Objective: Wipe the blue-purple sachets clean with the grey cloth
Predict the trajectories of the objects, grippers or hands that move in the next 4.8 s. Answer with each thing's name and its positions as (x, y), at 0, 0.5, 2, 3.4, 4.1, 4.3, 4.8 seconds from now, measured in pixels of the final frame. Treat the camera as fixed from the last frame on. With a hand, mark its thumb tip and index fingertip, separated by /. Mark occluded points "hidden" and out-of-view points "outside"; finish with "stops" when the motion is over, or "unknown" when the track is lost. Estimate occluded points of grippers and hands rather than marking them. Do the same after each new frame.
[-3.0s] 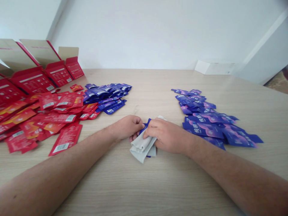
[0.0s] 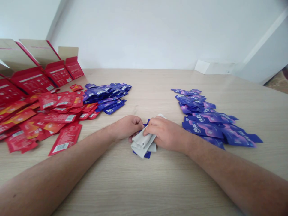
grey cloth: (144, 141) (143, 141) (145, 151) (155, 110) (153, 114) (152, 116) (141, 139)
blue-purple sachet: (145, 140) (144, 139) (141, 136) (127, 148) (136, 144) (137, 142) (138, 146)
left hand: (146, 128)/(142, 132) (146, 127)/(142, 132) (147, 127)/(142, 132) (141, 128)/(133, 132) (143, 139)/(139, 130) (141, 133)/(136, 135) (141, 131)/(139, 134)
right hand: (153, 136)/(145, 136) (152, 137)/(145, 137) (151, 143)/(145, 144) (158, 114)/(157, 111) (158, 117)/(156, 113) (158, 118)/(155, 115) (148, 137)/(140, 136)

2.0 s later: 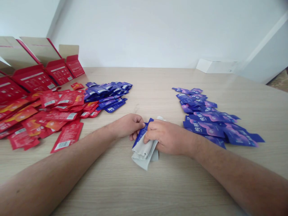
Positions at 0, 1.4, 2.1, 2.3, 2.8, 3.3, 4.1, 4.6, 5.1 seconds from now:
grey cloth: (146, 149) (156, 109) (154, 112) (153, 115) (142, 137) (137, 147) (136, 148) (136, 150) (140, 139)
blue-purple sachet: (141, 134) (128, 146) (137, 143) (138, 141) (139, 144) (141, 131) (141, 129) (141, 129) (143, 145)
left hand: (147, 126)/(143, 130) (141, 127)/(134, 131) (143, 137)/(139, 129) (142, 131)/(137, 134) (142, 130)/(140, 133) stops
right hand: (152, 142)/(146, 143) (159, 112)/(158, 109) (159, 115)/(157, 112) (159, 117)/(156, 113) (149, 135)/(141, 135) (146, 141)/(138, 142) (145, 142)/(137, 143) (145, 143)/(136, 144) (148, 138)/(139, 138)

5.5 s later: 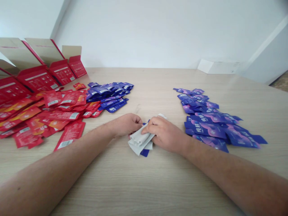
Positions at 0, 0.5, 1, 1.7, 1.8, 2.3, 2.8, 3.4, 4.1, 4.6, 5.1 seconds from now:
grey cloth: (142, 139) (140, 144) (139, 147) (139, 149) (141, 141) (141, 142) (139, 149) (141, 142) (141, 141) (139, 150) (141, 144)
blue-purple sachet: (145, 145) (144, 129) (144, 129) (144, 129) (144, 141) (144, 142) (143, 129) (144, 141) (144, 141) (143, 130) (144, 129)

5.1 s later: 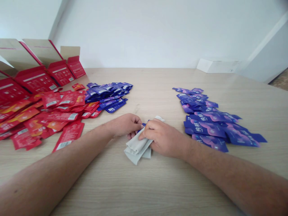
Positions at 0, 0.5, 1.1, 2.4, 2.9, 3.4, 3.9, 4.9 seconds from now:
grey cloth: (140, 145) (139, 148) (141, 141) (139, 144) (141, 137) (149, 119) (146, 127) (148, 137)
blue-purple sachet: (143, 129) (143, 129) (143, 142) (142, 129) (142, 147) (131, 124) (98, 84) hidden
left hand: (144, 129)/(142, 132) (144, 128)/(142, 132) (145, 129)/(142, 132) (144, 129)/(142, 132) (144, 128)/(141, 132) (134, 115)/(130, 118) (98, 80)/(94, 82) (188, 112)/(185, 113)
right hand: (149, 142)/(140, 141) (149, 144)/(139, 143) (150, 140)/(141, 138) (150, 140)/(140, 139) (150, 138)/(141, 137) (158, 120)/(151, 116) (158, 125)/(149, 121) (157, 132)/(150, 129)

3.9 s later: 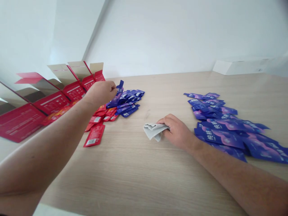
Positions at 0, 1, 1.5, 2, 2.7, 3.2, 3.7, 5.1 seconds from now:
grey cloth: (155, 131) (156, 140) (158, 140) (159, 141) (183, 103) (142, 139) (148, 141) (151, 137)
blue-purple sachet: (220, 137) (220, 137) (223, 135) (204, 107) (145, 119) (146, 147) (145, 141) (149, 136)
left hand: (117, 91)/(114, 92) (196, 119)/(194, 119) (233, 141)/(229, 126) (208, 103)/(204, 105) (144, 114)/(141, 117) (146, 137)/(146, 138) (151, 131)/(149, 136) (151, 130)/(149, 134)
right hand: (166, 129)/(157, 126) (165, 136)/(159, 133) unknown

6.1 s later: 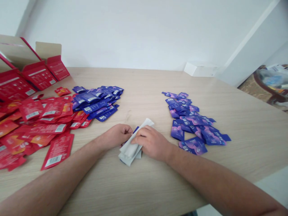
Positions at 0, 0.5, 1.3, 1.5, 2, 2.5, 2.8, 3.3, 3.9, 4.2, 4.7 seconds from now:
grey cloth: (134, 145) (132, 151) (130, 154) (135, 145) (131, 156) (134, 148) (132, 154) (134, 143) (131, 156) (133, 152) (136, 144)
blue-purple sachet: (132, 139) (130, 141) (129, 141) (131, 143) (129, 142) (131, 139) (131, 140) (131, 144) (129, 143) (126, 147) (130, 144)
right hand: (138, 146)/(131, 146) (138, 148)/(131, 149) (136, 152)/(130, 152) (140, 146)/(132, 145) (138, 151)/(131, 152) (142, 148)/(133, 147) (141, 149)/(132, 149) (142, 145)/(133, 144) (140, 150)/(130, 151) (141, 147)/(132, 148) (143, 144)/(134, 144)

